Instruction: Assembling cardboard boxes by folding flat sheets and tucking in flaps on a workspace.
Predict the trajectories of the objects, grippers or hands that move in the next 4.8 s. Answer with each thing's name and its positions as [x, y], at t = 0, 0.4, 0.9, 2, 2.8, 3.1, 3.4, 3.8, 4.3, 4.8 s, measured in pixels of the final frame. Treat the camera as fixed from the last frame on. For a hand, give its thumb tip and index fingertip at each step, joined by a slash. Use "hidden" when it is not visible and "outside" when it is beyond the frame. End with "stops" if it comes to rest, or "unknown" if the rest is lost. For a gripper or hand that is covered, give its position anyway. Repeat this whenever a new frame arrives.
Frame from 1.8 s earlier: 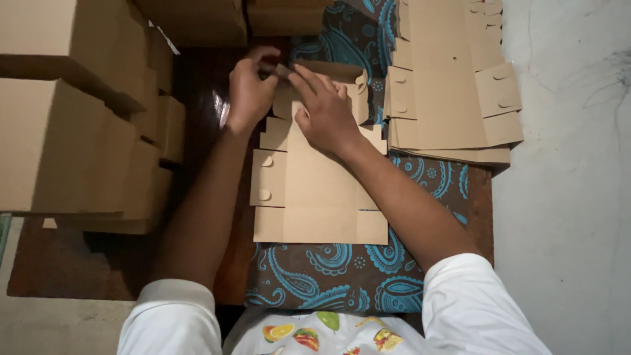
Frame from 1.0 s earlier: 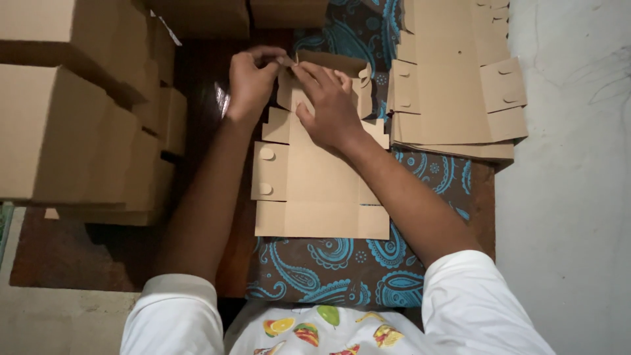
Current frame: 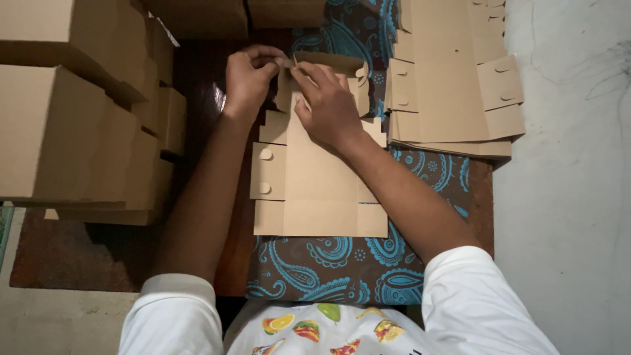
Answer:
left hand: [281, 62]/[285, 56] [285, 63]/[287, 59] [289, 63]/[287, 60] [283, 72]/[288, 58] [286, 68]/[286, 63] [283, 67]/[283, 58] [284, 66]/[281, 56] [288, 67]/[285, 59] stops
right hand: [301, 98]/[292, 70] [300, 96]/[295, 67] [299, 97]/[295, 66] [299, 94]/[297, 68] [298, 98]/[301, 61] [298, 98]/[300, 60] [297, 100]/[300, 59] [294, 106]/[297, 59] [296, 102]/[294, 71] [297, 106]/[296, 67]

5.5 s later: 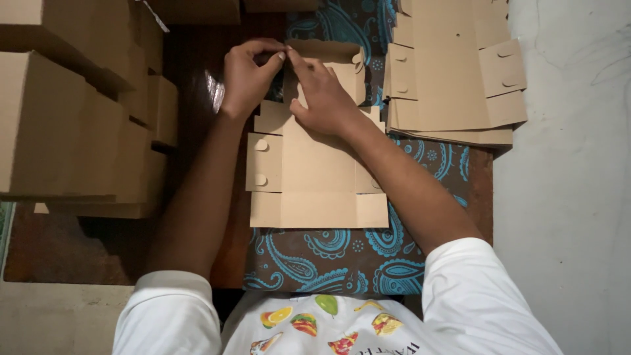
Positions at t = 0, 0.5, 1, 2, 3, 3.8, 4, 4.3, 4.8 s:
brown cardboard clamshell box: [315, 141] [317, 138] [322, 133] [326, 125] [327, 137] [327, 140] [323, 139] [326, 131] [322, 129]
left hand: [282, 54]/[286, 48] [288, 61]/[283, 37] [349, 127]/[359, 114] [348, 230]/[371, 177] [331, 147]/[351, 118] [327, 138]/[325, 106] [316, 136]/[316, 105] [281, 116]/[292, 101] [272, 119]/[269, 91]
right hand: [292, 100]/[289, 48] [333, 50]/[331, 15] [394, 134]/[391, 118] [371, 132]/[372, 116] [370, 150]/[361, 151] [317, 144]/[328, 105] [321, 142]/[324, 104] [311, 142]/[313, 114] [316, 134]/[316, 105]

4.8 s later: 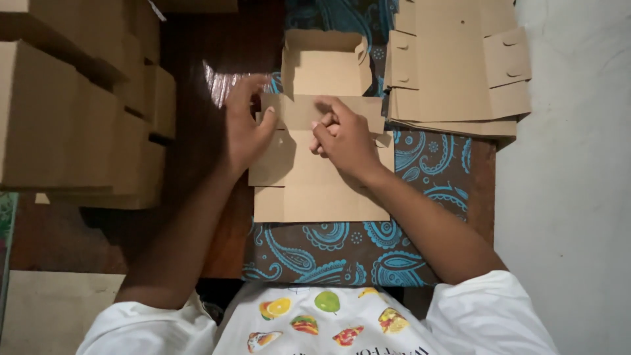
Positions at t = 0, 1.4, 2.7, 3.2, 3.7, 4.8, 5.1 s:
brown cardboard clamshell box: [321, 120] [333, 94] [326, 93] stops
left hand: [271, 110]/[268, 81] [275, 93]/[279, 87] [291, 121]/[289, 110] [276, 114]/[284, 81] [278, 118]/[287, 116] [273, 108]/[266, 92] [277, 108]/[269, 91]
right hand: [315, 125]/[315, 96] [304, 131]/[300, 83] [300, 149]/[290, 101] [299, 152]/[283, 118] [301, 149]/[295, 136] [299, 147]/[282, 116] [297, 152]/[278, 120]

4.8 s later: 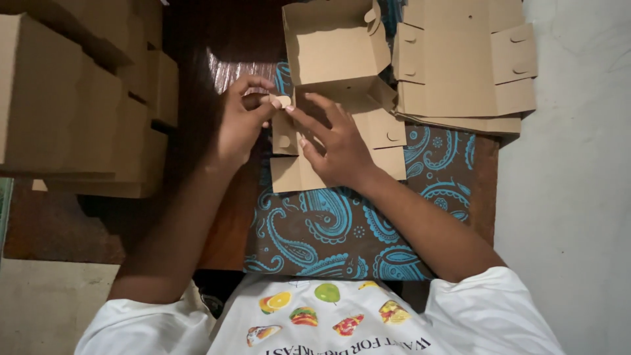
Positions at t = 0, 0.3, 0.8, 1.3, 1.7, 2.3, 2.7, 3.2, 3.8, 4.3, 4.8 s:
brown cardboard clamshell box: [335, 89] [334, 89] [336, 87] [336, 87] [334, 87] [334, 88] [335, 90] [343, 82] [347, 88] [322, 85] [324, 73]
left hand: [278, 99]/[272, 82] [282, 99]/[274, 82] [284, 97]/[276, 84] [286, 93]/[275, 87] [288, 97]/[285, 94] [292, 99]/[286, 93] [292, 111]/[287, 97] [301, 123]/[299, 78] [329, 141]/[331, 131] [347, 138]/[358, 101] [347, 131]/[358, 97]
right hand: [305, 139]/[288, 107] [302, 144]/[284, 111] [304, 145]/[287, 107] [305, 141]/[298, 101] [305, 150]/[292, 113] [305, 147]/[291, 113] [308, 156]/[293, 118] [312, 146]/[305, 103] [395, 91]/[404, 60] [362, 100]/[369, 82] [385, 92]/[384, 75]

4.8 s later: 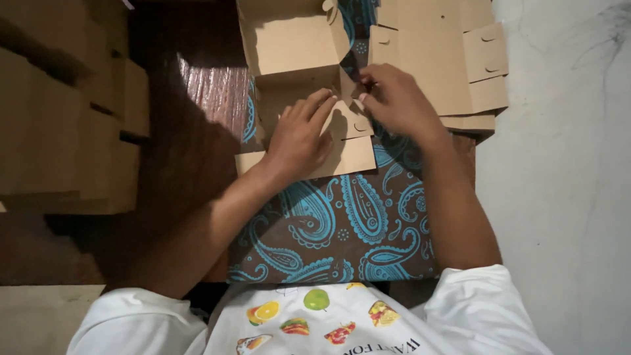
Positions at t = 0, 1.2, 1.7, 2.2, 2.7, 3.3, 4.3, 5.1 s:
left hand: [326, 134]/[335, 99] [331, 137]/[344, 92] [330, 137]/[344, 93] [329, 138]/[346, 93] [332, 143]/[350, 98] [335, 139]/[342, 96] [339, 141]/[345, 99] [366, 183]/[345, 125]
right hand: [362, 94]/[360, 77] [373, 94]/[364, 70] [347, 91]/[344, 77] [347, 88]/[354, 67] [346, 90]/[352, 74] [353, 87]/[359, 74] [341, 88]/[346, 83] [347, 93]/[353, 63]

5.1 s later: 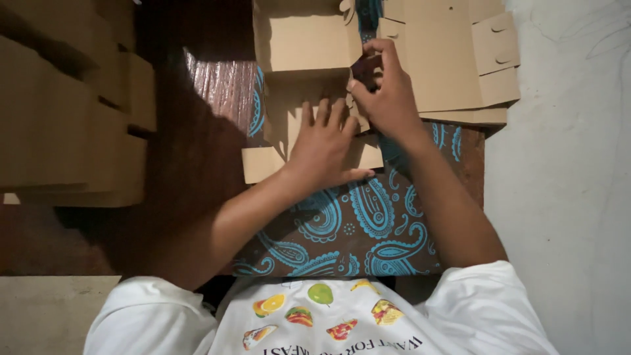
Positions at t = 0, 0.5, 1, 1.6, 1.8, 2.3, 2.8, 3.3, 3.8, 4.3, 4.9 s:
brown cardboard clamshell box: [309, 77] [314, 77] [320, 78] [314, 73] [312, 71] [312, 70] [313, 64] [310, 63] [308, 64] [308, 67] [335, 61]
left hand: [372, 177]/[351, 119] [356, 155]/[346, 153] [357, 148]/[339, 156] [360, 134]/[351, 133] [355, 134]/[354, 115] [354, 130]/[352, 109] [357, 127]/[359, 107] [353, 125]/[354, 105] [356, 128]/[351, 103] [361, 134]/[360, 105] [281, 111]/[274, 110]
right hand: [354, 86]/[359, 55] [369, 117]/[361, 104] [374, 117]/[368, 106] [353, 121]/[358, 106] [357, 118]/[358, 100] [358, 121]/[356, 104] [359, 116]/[359, 100] [365, 112]/[368, 99] [358, 110]/[361, 101] [357, 115]/[362, 105] [373, 115]/[364, 111]

